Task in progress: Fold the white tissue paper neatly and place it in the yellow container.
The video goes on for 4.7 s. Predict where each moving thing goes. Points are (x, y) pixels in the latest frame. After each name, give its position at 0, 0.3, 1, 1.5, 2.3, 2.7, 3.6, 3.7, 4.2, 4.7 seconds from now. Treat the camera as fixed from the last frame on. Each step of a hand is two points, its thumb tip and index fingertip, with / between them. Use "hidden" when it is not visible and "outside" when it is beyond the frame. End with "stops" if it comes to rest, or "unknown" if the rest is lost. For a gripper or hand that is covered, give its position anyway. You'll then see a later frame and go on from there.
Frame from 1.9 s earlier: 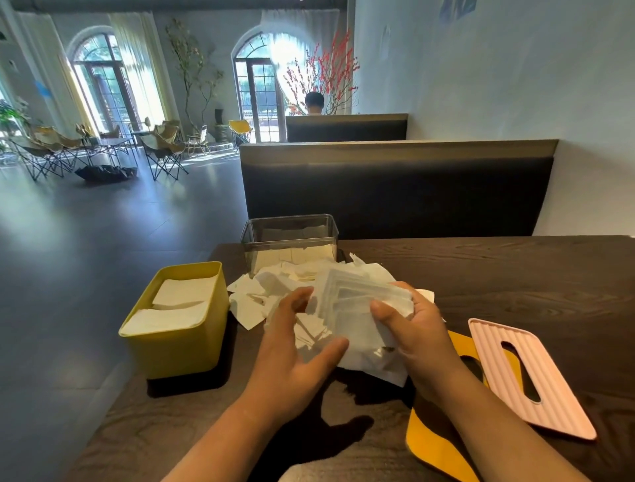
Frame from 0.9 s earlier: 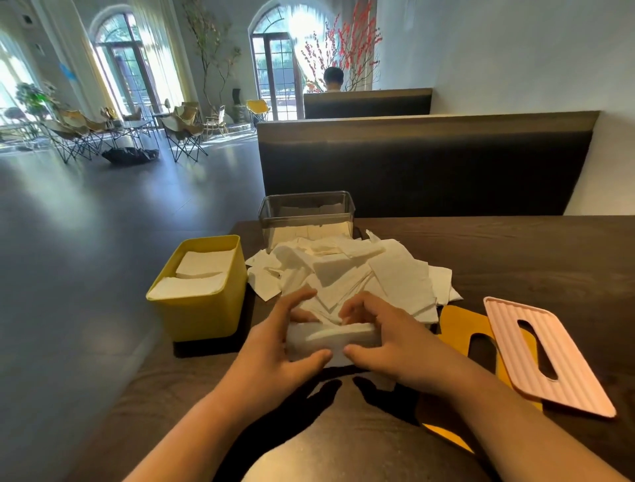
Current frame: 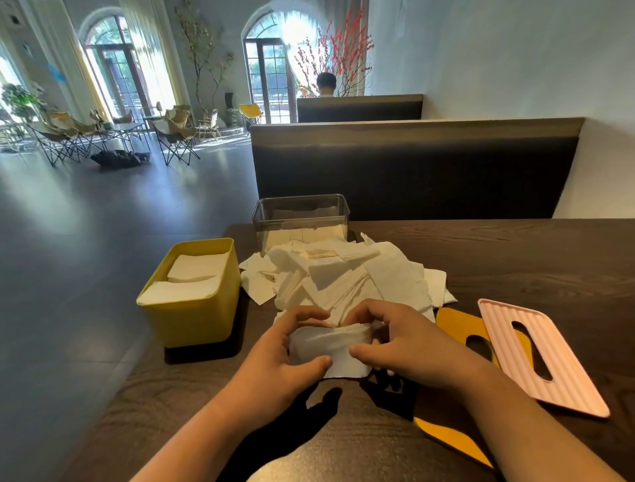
stack of folded white tissues: (330, 349) (332, 355) (324, 353) (326, 350) (323, 352) (324, 358) (322, 333) (313, 326) (302, 319) (300, 317)
white tissue sheet: hidden hidden hidden hidden hidden hidden hidden hidden (338, 255) (335, 234)
left hand: (330, 359)/(328, 315) (327, 357)/(331, 322) (330, 358)/(332, 319) (319, 355)/(336, 326) (317, 353)/(329, 326) (323, 338)/(308, 302) (342, 319)/(365, 309) (329, 305)/(351, 294) (309, 292)/(331, 284) (303, 284)/(326, 282)
right hand: (350, 347)/(345, 327) (357, 343)/(356, 326) (353, 341)/(359, 336) (355, 332)/(353, 333) (347, 353)/(345, 334) (352, 340)/(347, 339) (375, 260)/(365, 250) (384, 253)/(380, 237) (351, 261)/(346, 258) (341, 205)/(336, 211)

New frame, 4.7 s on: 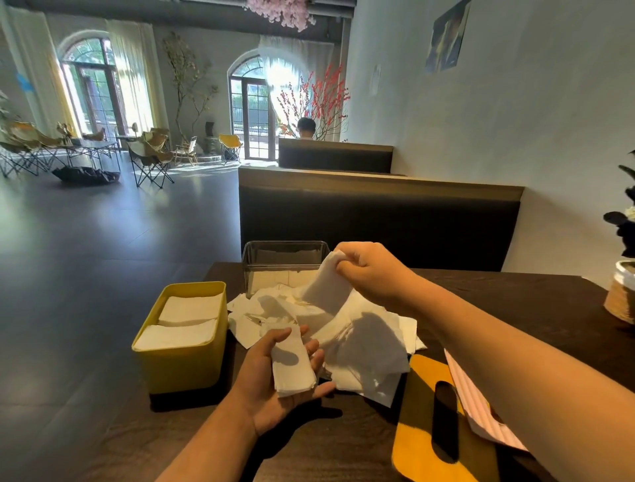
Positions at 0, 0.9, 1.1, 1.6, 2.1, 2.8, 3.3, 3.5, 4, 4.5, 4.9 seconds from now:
stack of folded white tissues: (292, 362) (297, 368) (297, 369) (297, 369) (298, 373) (303, 374) (302, 373) (301, 374) (302, 373) (300, 371) (301, 385)
white tissue sheet: hidden hidden hidden (367, 317) (320, 329) (303, 368) hidden hidden hidden hidden hidden
crumpled white tissue sheets: hidden hidden hidden hidden hidden hidden (381, 339) (382, 337) (383, 338) (379, 326) (336, 345)
left hand: (297, 331)/(315, 328) (302, 329)/(325, 336) (302, 330)/(324, 337) (304, 332)/(324, 337) (303, 329)/(328, 340) (317, 341)/(337, 345) (313, 342)/(332, 339) (311, 341)/(332, 340) (313, 342)/(333, 341) (309, 339)/(328, 338) (317, 336)/(338, 340)
right hand: (333, 260)/(328, 265) (372, 332)/(355, 307) (369, 328)/(355, 294) (368, 323)/(362, 311) (321, 314)/(320, 306) (312, 320)/(307, 309) (383, 342)/(380, 317) (383, 342)/(383, 324) (380, 345)/(376, 313) (383, 315)/(383, 309) (343, 328)/(333, 319)

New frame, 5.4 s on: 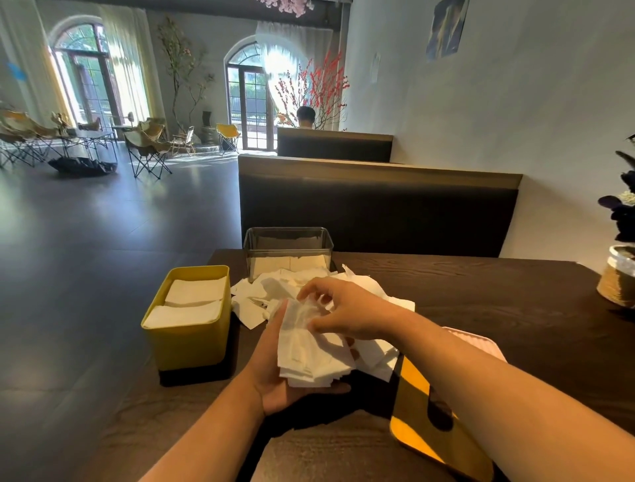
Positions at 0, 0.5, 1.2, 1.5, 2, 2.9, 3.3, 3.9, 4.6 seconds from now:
stack of folded white tissues: (310, 356) (309, 358) (309, 350) (313, 354) (314, 382) (305, 351) (298, 361) stops
crumpled white tissue sheets: (312, 343) (310, 346) (293, 278) (312, 344) hidden hidden hidden hidden hidden
left hand: (291, 298)/(340, 319) (291, 298)/(344, 331) (293, 299)/(338, 323) (296, 303)/(346, 324) (331, 375)/(350, 372) (291, 362)/(296, 318) (280, 336)/(285, 330) (270, 339)/(274, 332) (282, 319)/(285, 308)
right hand: (306, 323)/(297, 298) (289, 310)/(289, 310) (295, 246)/(294, 249) (299, 309)/(300, 317) (316, 347)/(299, 314) (320, 365)/(318, 321) (315, 366)/(310, 331) (312, 364)/(311, 325) (307, 364)/(303, 346)

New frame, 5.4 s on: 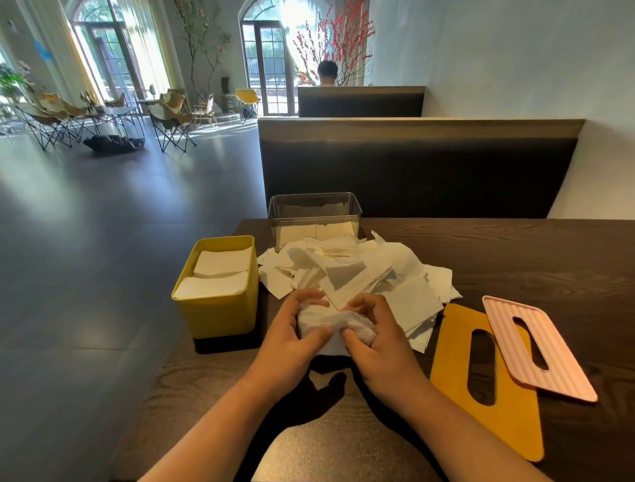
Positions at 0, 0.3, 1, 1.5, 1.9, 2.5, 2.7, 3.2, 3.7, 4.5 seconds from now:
left hand: (330, 330)/(326, 301) (320, 342)/(322, 300) (343, 330)/(323, 289) (330, 339)/(324, 287) (320, 337)/(318, 287) (322, 344)/(330, 301) (316, 335)/(327, 303) (327, 329)/(329, 302) (339, 334)/(339, 324) (318, 337)/(329, 311)
right hand: (345, 329)/(349, 305) (349, 346)/(337, 309) (339, 321)/(343, 304) (339, 341)/(343, 294) (346, 335)/(345, 290) (352, 339)/(350, 300) (360, 336)/(351, 297) (338, 337)/(345, 292) (340, 335)/(340, 291) (354, 335)/(349, 315)

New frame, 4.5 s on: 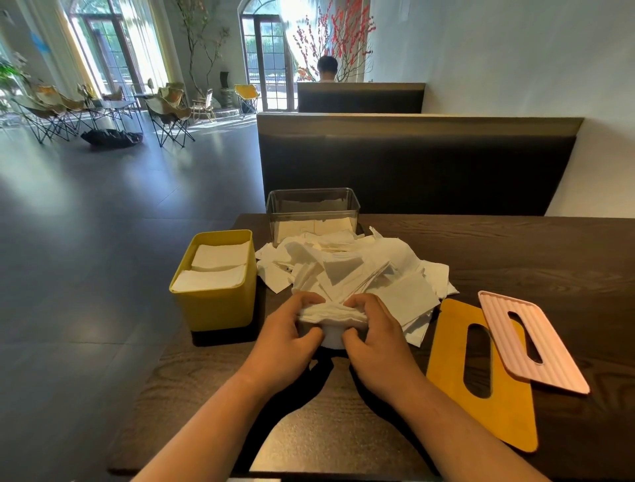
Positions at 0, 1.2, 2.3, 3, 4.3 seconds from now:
stack of folded white tissues: (332, 321) (217, 232) (216, 246) stops
small bunch of white tissues: hidden hidden (322, 318) (322, 318) (333, 335)
left hand: (315, 330)/(326, 305) (196, 223)/(194, 210) (206, 239)/(206, 233) (223, 228)/(226, 222) (329, 324)/(322, 324)
right hand: (351, 328)/(346, 308) (236, 224)/(242, 217) (231, 239)/(233, 237) (259, 222)/(261, 227) (380, 293)/(374, 291)

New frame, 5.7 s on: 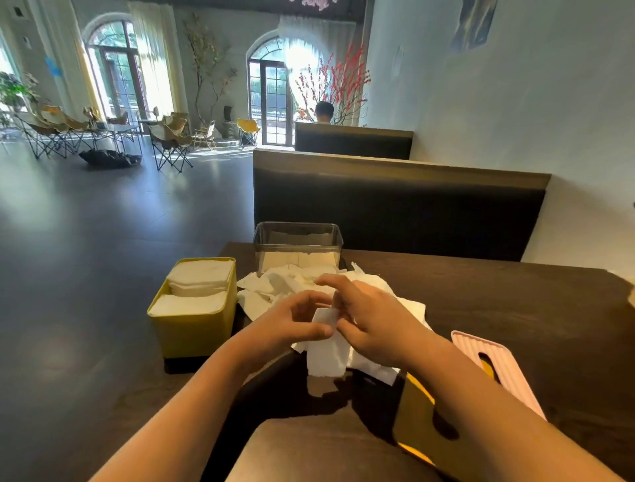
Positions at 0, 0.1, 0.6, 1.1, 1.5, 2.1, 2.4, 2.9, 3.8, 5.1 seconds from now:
small bunch of white tissues: (328, 345) (313, 332) (274, 307) (273, 305) (283, 321) (289, 318) (284, 314) (279, 315) (276, 315) (297, 342)
white tissue sheet: hidden hidden (314, 284) (308, 267) (290, 314) (290, 313) (284, 312) hidden hidden hidden
white tissue sheet: hidden hidden hidden hidden hidden hidden hidden (345, 302) (318, 294) (306, 317)
left hand: (339, 324)/(338, 298) (330, 318)/(333, 304) (270, 301)/(294, 300) (268, 299)/(290, 299) (273, 289)/(291, 290) (298, 301)/(304, 298) (286, 301)/(299, 298) (280, 308)/(290, 301) (277, 303)/(283, 298) (305, 311)/(327, 325)
right hand: (329, 317)/(316, 273) (317, 311)/(301, 266) (313, 298)/(313, 277) (315, 254)/(315, 261) (285, 289)/(287, 298) (291, 281)/(290, 285) (302, 264)/(300, 264) (327, 295)/(349, 292) (326, 286)/(309, 260) (301, 272)/(291, 262)

